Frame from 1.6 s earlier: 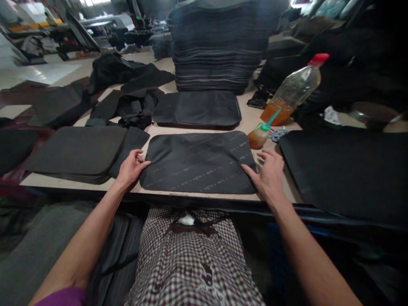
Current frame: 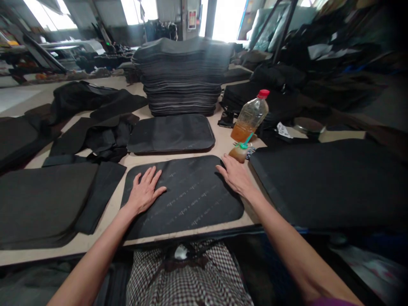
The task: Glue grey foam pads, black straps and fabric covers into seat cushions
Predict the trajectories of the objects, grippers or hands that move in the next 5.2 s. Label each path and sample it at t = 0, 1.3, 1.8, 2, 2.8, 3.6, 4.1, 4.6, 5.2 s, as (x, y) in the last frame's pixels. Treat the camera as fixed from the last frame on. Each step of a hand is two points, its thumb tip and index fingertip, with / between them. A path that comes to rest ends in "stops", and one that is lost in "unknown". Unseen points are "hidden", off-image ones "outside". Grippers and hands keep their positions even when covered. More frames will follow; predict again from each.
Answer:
left hand: (164, 187)/(161, 171) (180, 215)/(175, 193) (135, 214)/(131, 198) (134, 186)/(131, 174) (142, 172)/(136, 165) (139, 165)/(135, 167) (133, 173)/(130, 172) (134, 180)/(128, 178) (133, 178)/(127, 180)
right hand: (218, 167)/(221, 157) (184, 206)/(186, 186) (225, 191)/(229, 178) (223, 178)/(228, 171) (216, 177)/(225, 171) (222, 170)/(228, 173) (222, 171)/(228, 174) unknown

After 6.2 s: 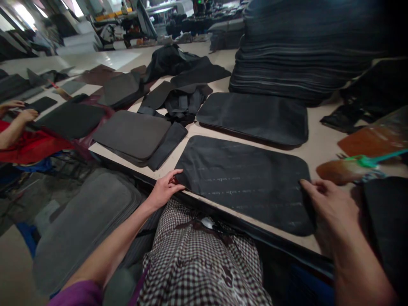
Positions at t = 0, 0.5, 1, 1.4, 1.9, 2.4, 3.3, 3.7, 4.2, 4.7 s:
black cushion with printed fabric cover: (242, 181) (242, 180) (236, 178) (228, 175) (237, 152) (251, 113) stops
plain black rounded panel: (131, 133) (131, 133) (131, 133) (131, 133) (131, 133) (131, 133) (131, 133) (131, 133) (125, 130) (146, 79)
left hand: (184, 187)/(182, 172) (183, 185)/(181, 171) (192, 151)/(187, 154) (194, 151)/(189, 154) (200, 117)/(195, 120) (219, 87)/(211, 91) (207, 125)/(208, 116) (161, 142)/(154, 135) (155, 136)/(151, 132) (105, 16)/outside

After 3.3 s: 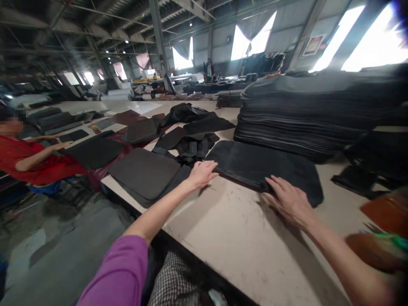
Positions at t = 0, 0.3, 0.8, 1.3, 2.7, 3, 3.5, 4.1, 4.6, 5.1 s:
plain black rounded panel: (144, 172) (144, 172) (139, 170) (172, 156) (247, 240) stops
glue squeeze bottle with green nozzle: (373, 252) (373, 252) (373, 252) (373, 252) (366, 245) (276, 234) (211, 219) (210, 206) (221, 187) (292, 213)
left hand: (215, 173)/(215, 164) (169, 183)/(163, 174) (165, 178)/(162, 173) (157, 135)/(158, 115) (237, 248)/(240, 223) (241, 259)/(242, 229) (238, 270)/(234, 232) (234, 268)/(232, 235) (234, 266)/(234, 232) (236, 266)/(238, 235)
right hand: (267, 194)/(265, 181) (270, 243)/(265, 224) (282, 273)/(273, 253) (266, 260)/(256, 239) (355, 248)/(365, 235) (269, 244)/(273, 219) (207, 222)/(213, 206) (203, 207)/(210, 196) (213, 188)/(222, 180) (283, 210)/(296, 202)

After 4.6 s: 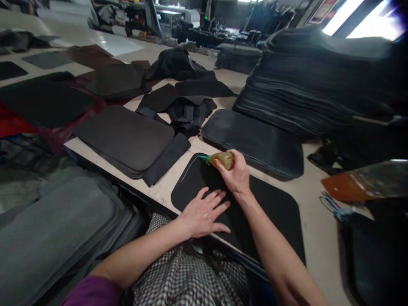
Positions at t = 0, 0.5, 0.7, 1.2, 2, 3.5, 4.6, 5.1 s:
glue squeeze bottle with green nozzle: (222, 161) (290, 187) (340, 213) (390, 262) (316, 290) (391, 249) outside (372, 200)
left hand: (231, 232)/(231, 203) (231, 231)/(233, 205) (230, 229)/(234, 205) (228, 227)/(234, 206) (229, 217)/(230, 201) (248, 215)/(243, 197) (246, 207)/(244, 193) (173, 170)/(183, 164)
right hand: (217, 161)/(226, 153) (282, 185)/(294, 178) (328, 207)/(345, 204) (380, 254)/(389, 246) (314, 288)/(310, 270) (382, 239)/(398, 239) outside (352, 201)/(362, 194)

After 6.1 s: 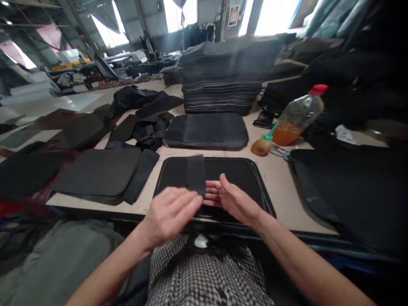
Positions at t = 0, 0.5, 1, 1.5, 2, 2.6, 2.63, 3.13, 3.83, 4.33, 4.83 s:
black strap: (196, 176) (149, 157) (120, 152) stops
grey foam pad: (64, 259) (64, 259) (64, 259) outside outside outside outside outside outside outside outside
left hand: (191, 209)/(203, 201) (123, 159)/(128, 152) (93, 261)/(89, 256) (93, 277)/(91, 278) (37, 294)/(43, 291) (63, 295)/(69, 292) (63, 295)/(69, 291) (65, 292)/(70, 288) (31, 300)/(36, 299) (74, 282)/(77, 278) (72, 278)/(77, 276)
right hand: (218, 174)/(200, 185) (194, 208)/(187, 206) (173, 235)/(173, 232) (165, 242)/(165, 239) (161, 243)/(161, 241) (82, 254)/(95, 244) (81, 254)/(95, 242) (89, 250)/(97, 234) (93, 242)/(97, 237) (70, 276)/(85, 266) (72, 275)/(81, 274)

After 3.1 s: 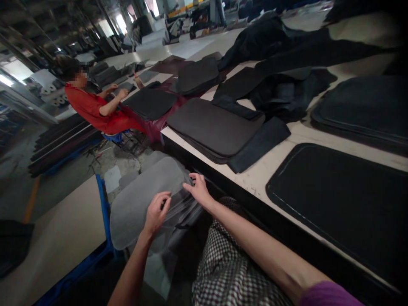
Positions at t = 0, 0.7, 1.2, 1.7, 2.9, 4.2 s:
grey foam pad: (148, 197) (150, 193) (149, 195) (147, 196) (146, 187) (53, 110)
left hand: (169, 201)/(171, 201) (154, 190)/(154, 191) (173, 199)/(175, 198) (174, 195)/(175, 196) (150, 184)/(150, 185) outside
right hand: (184, 184)/(189, 176) (187, 180)/(189, 177) (174, 194)/(180, 193) (175, 194)/(177, 197) (182, 198)/(185, 198) (195, 184)/(186, 193)

